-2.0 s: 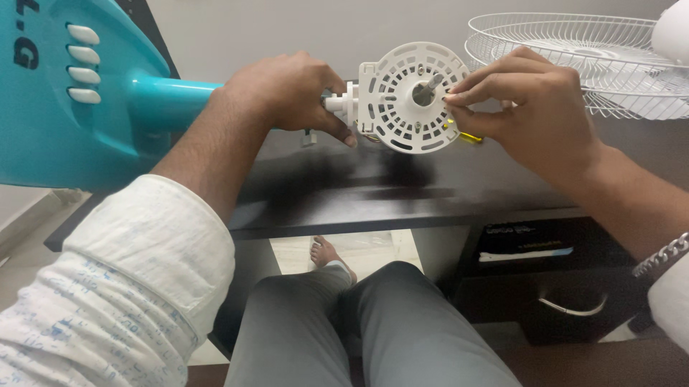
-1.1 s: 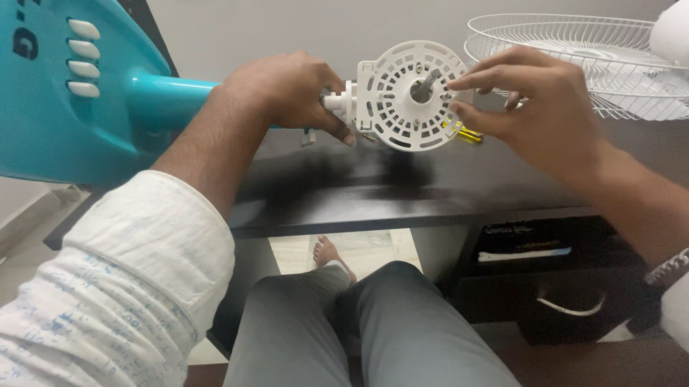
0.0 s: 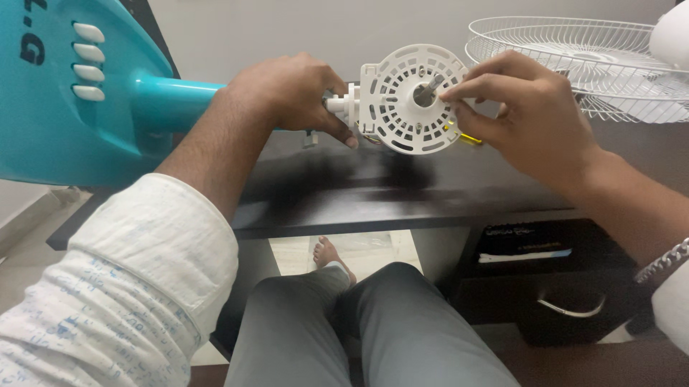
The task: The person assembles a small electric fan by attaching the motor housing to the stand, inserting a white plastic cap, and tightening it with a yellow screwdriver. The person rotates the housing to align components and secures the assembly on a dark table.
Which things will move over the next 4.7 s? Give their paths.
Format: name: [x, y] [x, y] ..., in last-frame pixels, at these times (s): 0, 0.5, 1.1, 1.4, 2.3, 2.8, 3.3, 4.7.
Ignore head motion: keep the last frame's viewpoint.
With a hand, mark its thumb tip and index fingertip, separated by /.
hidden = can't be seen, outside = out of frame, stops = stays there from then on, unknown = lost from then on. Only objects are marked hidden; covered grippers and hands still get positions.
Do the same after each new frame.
small metal screw: hidden hidden hidden hidden [496, 122] [490, 125] hidden [434, 48]
right hand: [451, 111]/[449, 97] [446, 113]/[448, 99] [444, 110]/[448, 94] [446, 107]/[452, 90] [542, 54]/[543, 51] [503, 131]/[492, 125] [526, 135]/[524, 128] [445, 59]/[450, 46]

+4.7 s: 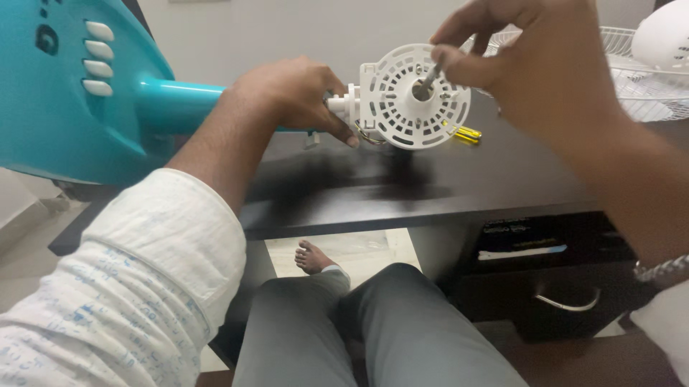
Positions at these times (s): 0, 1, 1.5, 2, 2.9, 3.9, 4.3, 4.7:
small metal screw: [434, 46] [392, 94] stops
right hand: [442, 58]/[447, 46] [399, 101]/[412, 93] [402, 109]/[416, 82] [399, 104]/[406, 79] [395, 104]/[402, 95] [401, 104]/[405, 80] [394, 104]/[408, 91] [400, 105]/[405, 85]

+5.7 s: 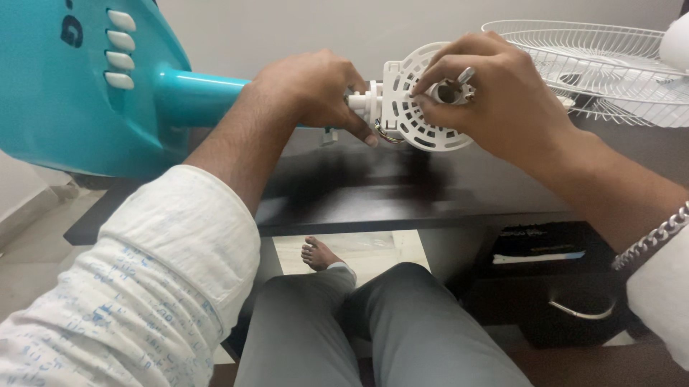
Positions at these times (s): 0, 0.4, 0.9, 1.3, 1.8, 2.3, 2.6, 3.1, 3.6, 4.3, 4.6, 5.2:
right hand: [417, 103]/[425, 92] [417, 105]/[426, 92] [415, 111]/[427, 99] [419, 114]/[425, 94] [418, 107]/[431, 94] [415, 109]/[425, 88] [414, 113]/[417, 90] [417, 109]/[422, 101] [416, 107]/[423, 99] [414, 108]/[428, 101] [413, 110]/[430, 100] [425, 115]/[421, 83]

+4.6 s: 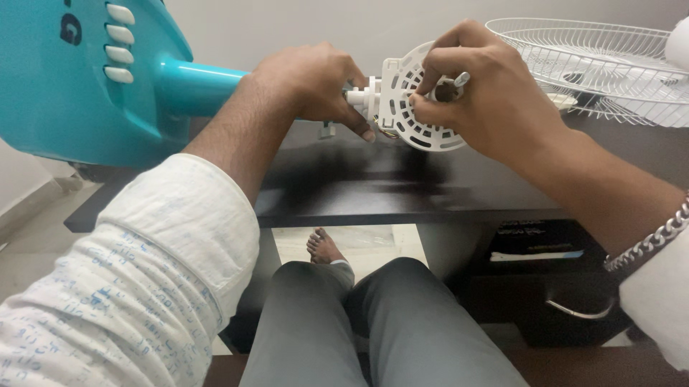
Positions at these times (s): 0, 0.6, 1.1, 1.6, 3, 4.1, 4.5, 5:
right hand: [414, 104]/[431, 94] [426, 109]/[422, 76] [412, 103]/[431, 90] [419, 104]/[428, 92] [420, 104]/[430, 90] stops

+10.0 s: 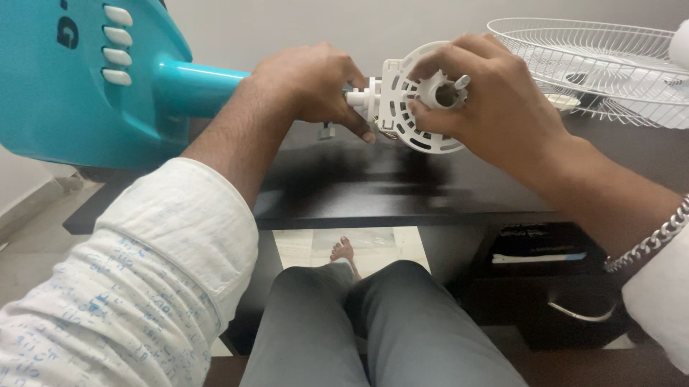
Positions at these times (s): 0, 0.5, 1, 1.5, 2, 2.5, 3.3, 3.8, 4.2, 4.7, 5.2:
small metal screw: [415, 96] [417, 98] [411, 93] [427, 94] [427, 97] [428, 93] [425, 85] [429, 84] [430, 86] [431, 84] [429, 90]
left hand: [364, 146]/[359, 107] [362, 145]/[357, 106] [361, 145]/[355, 108] [368, 144]/[364, 104] [371, 146]/[366, 94] [367, 146]/[361, 105] [367, 144]/[359, 106] [372, 148]/[364, 99] [372, 147]/[362, 101] [372, 148]/[364, 107] [381, 151]/[380, 76]
right hand: [414, 105]/[425, 90] [417, 110]/[424, 92] [414, 103]/[424, 93] [430, 101]/[436, 84] [433, 101]/[439, 88] [435, 97]/[441, 89] [433, 91]/[439, 85] [438, 91]/[441, 85] [438, 93]/[443, 88] [440, 91]/[444, 81] [439, 100]/[443, 90]

